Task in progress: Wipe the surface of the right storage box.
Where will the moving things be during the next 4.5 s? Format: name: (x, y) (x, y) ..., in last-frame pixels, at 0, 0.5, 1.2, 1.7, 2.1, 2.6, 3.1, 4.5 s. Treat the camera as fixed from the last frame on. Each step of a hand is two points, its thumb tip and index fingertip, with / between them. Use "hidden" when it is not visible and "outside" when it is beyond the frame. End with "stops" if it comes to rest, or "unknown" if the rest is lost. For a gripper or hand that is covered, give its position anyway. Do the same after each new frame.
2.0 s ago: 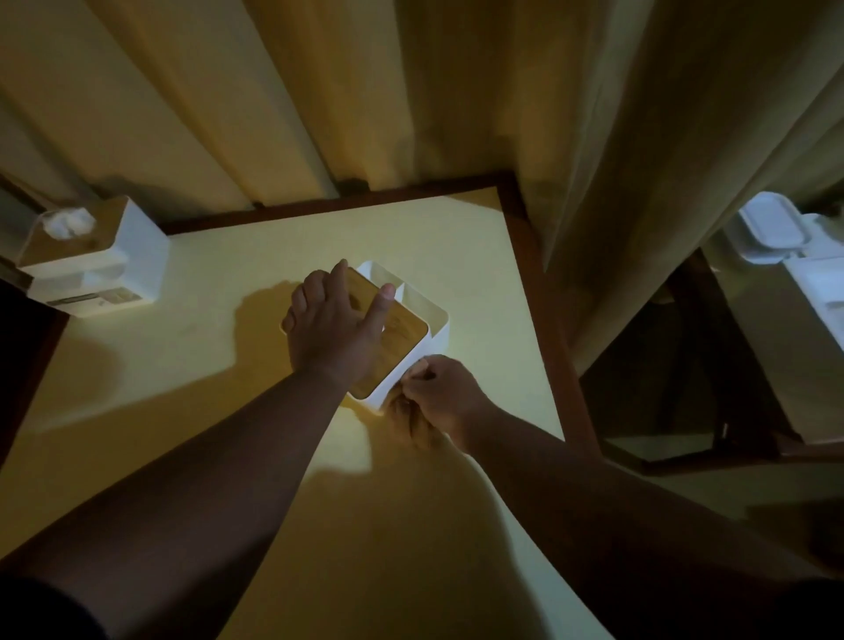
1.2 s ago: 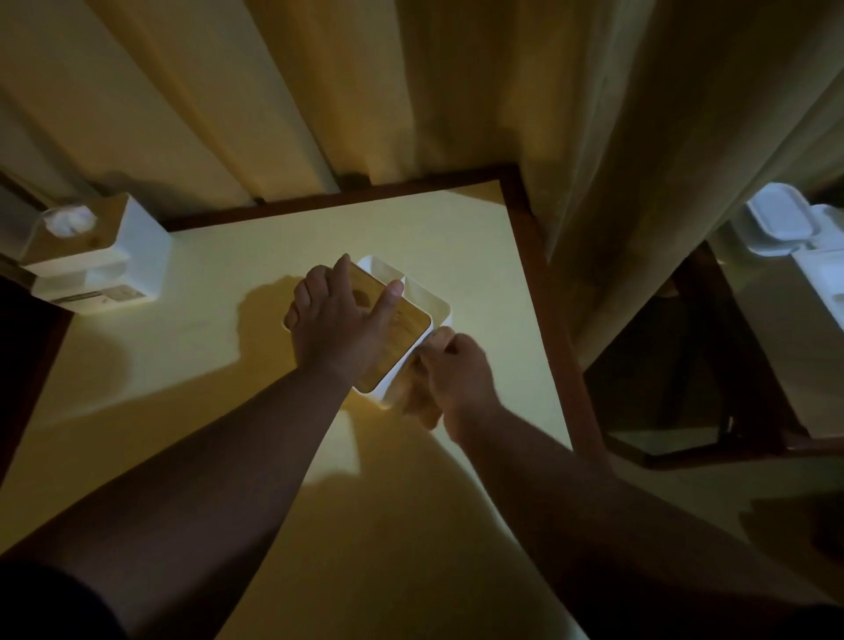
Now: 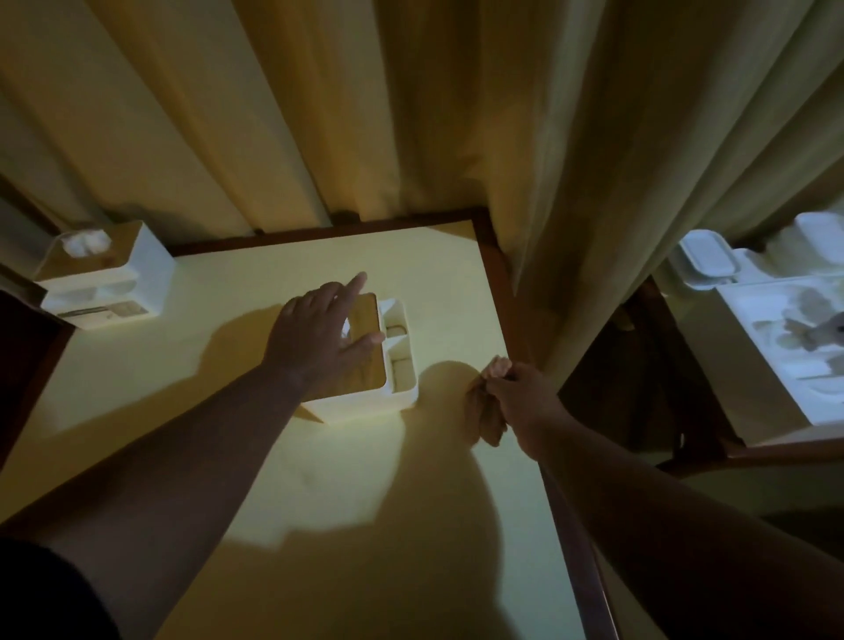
white tissue box with wooden lid: (353, 356) (350, 354) (336, 353) (334, 353) (339, 355) (331, 368) (341, 366) (338, 366)
brown cleaning cloth: (487, 406) (469, 438) (377, 407) (372, 409) (415, 398) (403, 435) (402, 432) (367, 431)
left hand: (379, 331)/(354, 272) (353, 320)/(333, 281) (336, 310)/(310, 284) (338, 312)/(313, 285) (348, 320)/(326, 290) (340, 350)/(356, 309) (335, 320)/(317, 292) (339, 325)/(326, 299)
right hand: (490, 384)/(482, 390) (477, 418)/(465, 424) (378, 403)/(373, 408) (372, 416)/(374, 416) (414, 393)/(414, 387) (402, 401)/(390, 392) (404, 443)/(418, 420) (364, 424)/(363, 403)

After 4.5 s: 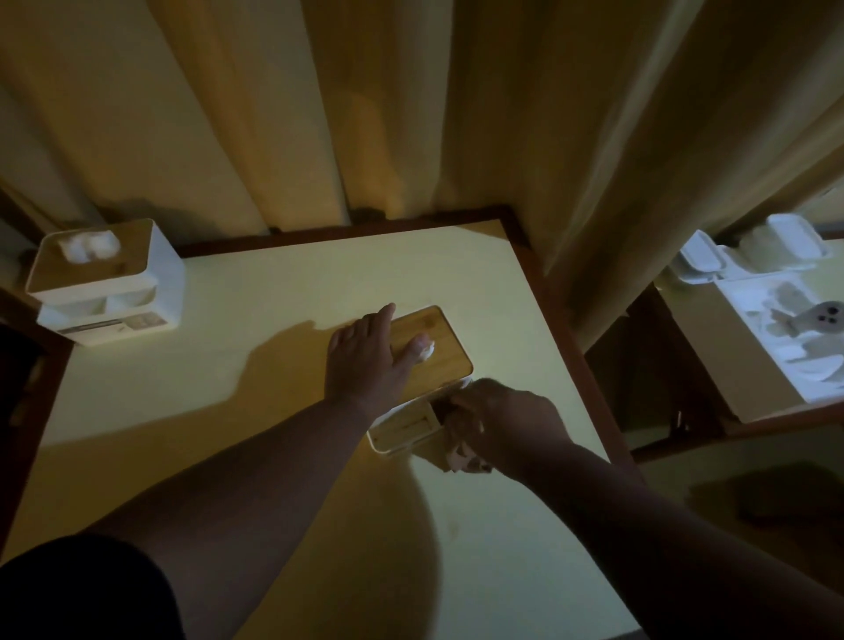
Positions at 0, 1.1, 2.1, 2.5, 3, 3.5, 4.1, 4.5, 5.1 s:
brown cleaning cloth: (459, 441) (443, 424) (440, 429) (444, 436) (452, 450) (442, 444) (461, 427) (457, 447) (502, 429)
right hand: (456, 434)/(449, 412) (450, 453)/(449, 423) (450, 455)/(450, 437) (438, 450)/(436, 431) (441, 452)/(439, 458) (438, 455)/(431, 433) (434, 448)/(435, 433) (457, 442)/(445, 445) (523, 419)/(506, 419)

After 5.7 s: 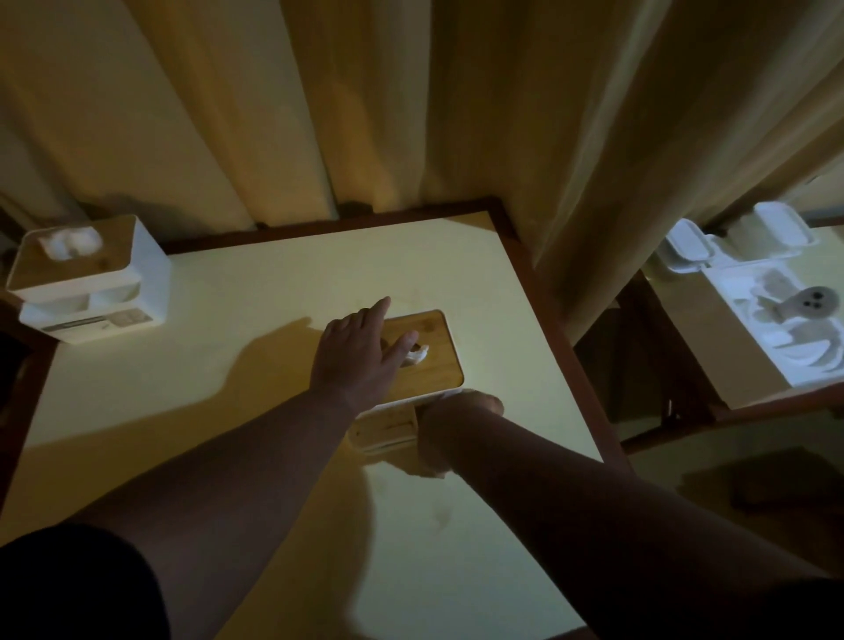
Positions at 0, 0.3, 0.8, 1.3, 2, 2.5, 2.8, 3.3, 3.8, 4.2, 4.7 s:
brown cleaning cloth: (442, 417) (454, 411) (434, 426) (427, 410) (452, 412) (444, 407) (505, 392) (454, 406) (410, 432) (411, 435) (408, 418)
left hand: (408, 330)/(385, 298) (409, 330)/(385, 298) (408, 330)/(383, 298) (408, 328)/(381, 297) (407, 327)/(378, 297) (404, 325)/(375, 295) (404, 324)/(375, 295) (400, 321)/(373, 294) (382, 317)/(355, 306) (387, 328)/(357, 300) (386, 328)/(358, 301)
right hand: (425, 467)/(433, 436) (426, 431)/(432, 433) (446, 405)/(430, 406) (413, 389)/(436, 401) (446, 385)/(460, 391) (442, 386)/(457, 388) (515, 363)/(527, 365) (471, 383)/(466, 399) (424, 439)/(414, 395) (415, 436)/(418, 406) (415, 423)/(416, 396)

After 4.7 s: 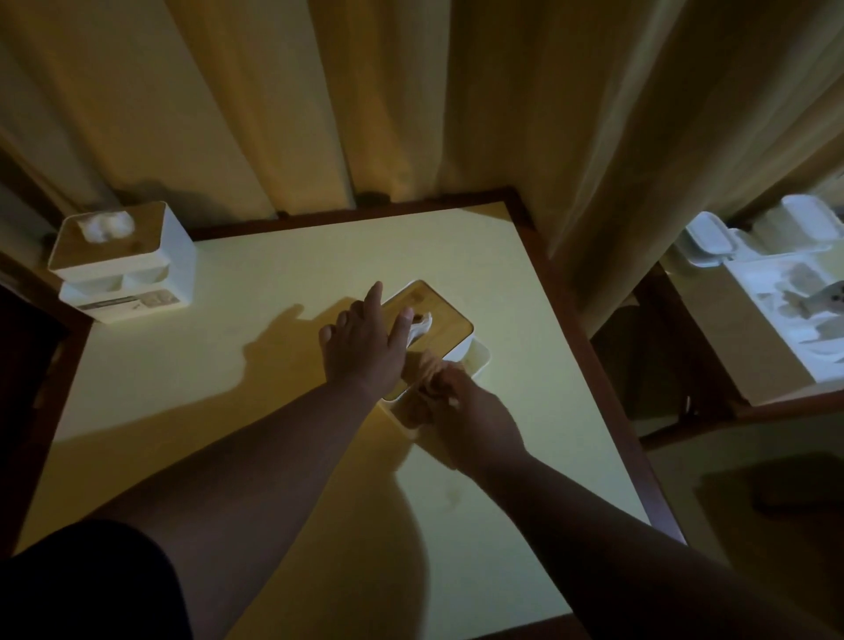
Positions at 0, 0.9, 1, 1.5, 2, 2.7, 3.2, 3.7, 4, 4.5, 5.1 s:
white tissue box with wooden lid: (417, 352) (421, 352) (420, 352) (420, 353) (421, 353) (426, 370) stops
brown cleaning cloth: (421, 396) (410, 411) (405, 411) (407, 412) (407, 412) (409, 459) (388, 438) (391, 443) (399, 453) (413, 458) (416, 458)
left hand: (401, 309)/(374, 283) (408, 312)/(382, 284) (407, 312)/(380, 283) (408, 311)/(379, 283) (408, 310)/(379, 284) (426, 330)/(414, 291) (428, 331)/(415, 291) (428, 330)/(415, 290) (429, 330)/(414, 291) (427, 325)/(408, 285) (428, 322)/(405, 285)
right hand: (428, 400)/(430, 375) (425, 426)/(418, 396) (424, 425)/(414, 394) (430, 423)/(425, 413) (423, 440)/(417, 429) (403, 445)/(392, 454) (400, 465)/(383, 445) (403, 465)/(400, 458) (416, 474)/(396, 449) (410, 453)/(408, 438) (412, 448)/(405, 435)

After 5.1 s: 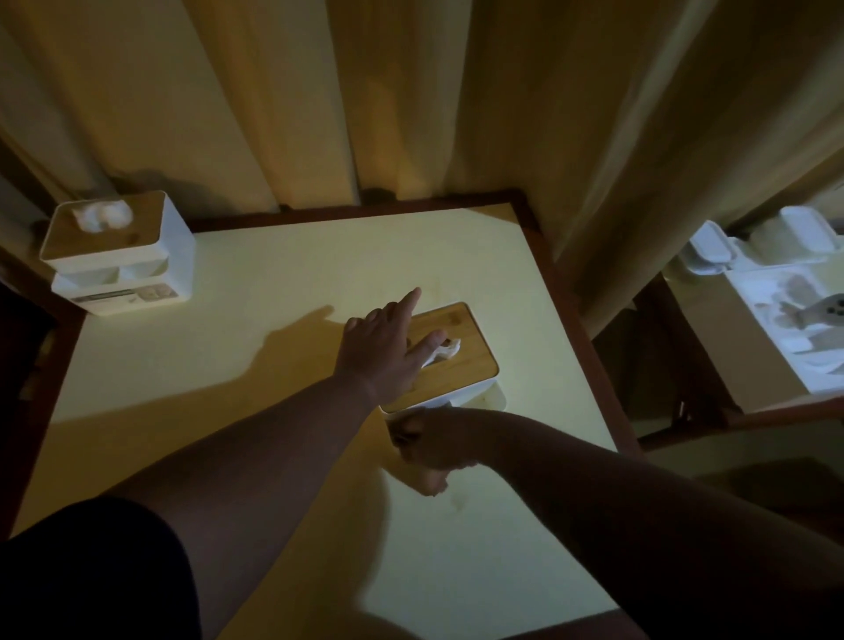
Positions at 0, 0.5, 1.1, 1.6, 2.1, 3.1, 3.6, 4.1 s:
white tissue box with wooden lid: (437, 369) (436, 370) (436, 366) (431, 368) (440, 373) hidden hidden (591, 230)
brown cleaning cloth: (422, 463) (415, 462) (424, 456) (502, 414) (536, 413) (665, 263) (647, 154) (606, 274)
left hand: (438, 327)/(415, 288) (436, 328)/(414, 286) (434, 323)/(409, 285) (442, 326)/(414, 289) (444, 400)/(437, 296) unknown
right hand: (419, 454)/(410, 440) (414, 461)/(412, 444) (425, 460)/(415, 443) (532, 396)/(520, 399) (554, 404)/(522, 400) (659, 317)/(650, 220) (675, 172)/(625, 132) (605, 256)/(580, 246)

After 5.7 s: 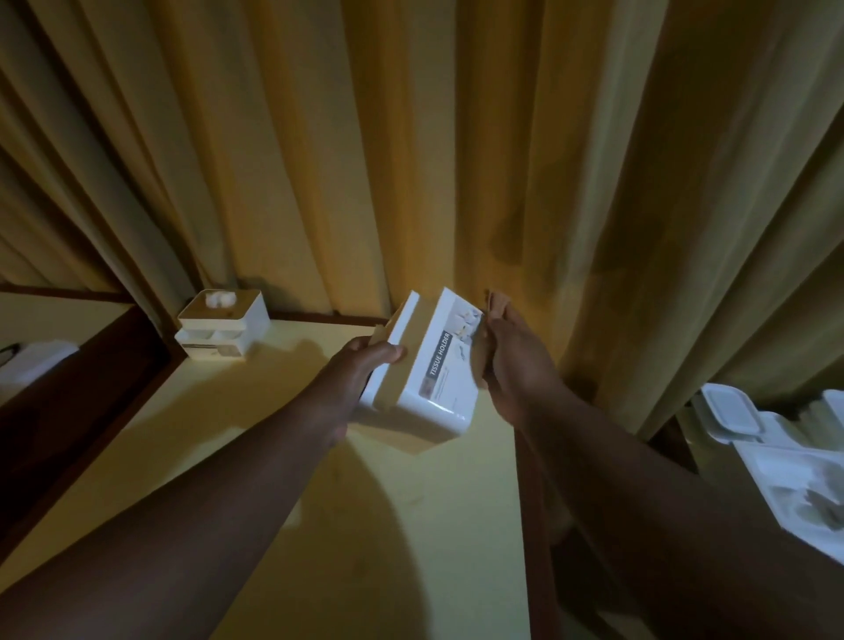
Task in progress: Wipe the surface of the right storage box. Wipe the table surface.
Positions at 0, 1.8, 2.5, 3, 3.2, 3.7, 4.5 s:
white tissue box with wooden lid: (419, 369) (418, 336) (317, 378) (256, 334) (257, 318) (264, 314) (239, 306)
brown cleaning cloth: (488, 343) (458, 394) (408, 430) (312, 391) (309, 370) (300, 356) (305, 392)
left hand: (400, 347)/(403, 352) (380, 319)/(397, 331) (323, 400)/(329, 316) (263, 360)/(301, 298) (266, 340)/(303, 286) (271, 332)/(307, 287) (302, 369)/(310, 367)
right hand: (489, 310)/(474, 305) (456, 367)/(435, 365) (394, 390)/(394, 397) (312, 344)/(305, 363) (309, 331)/(303, 350) (299, 322)/(296, 338) (300, 359)/(309, 369)

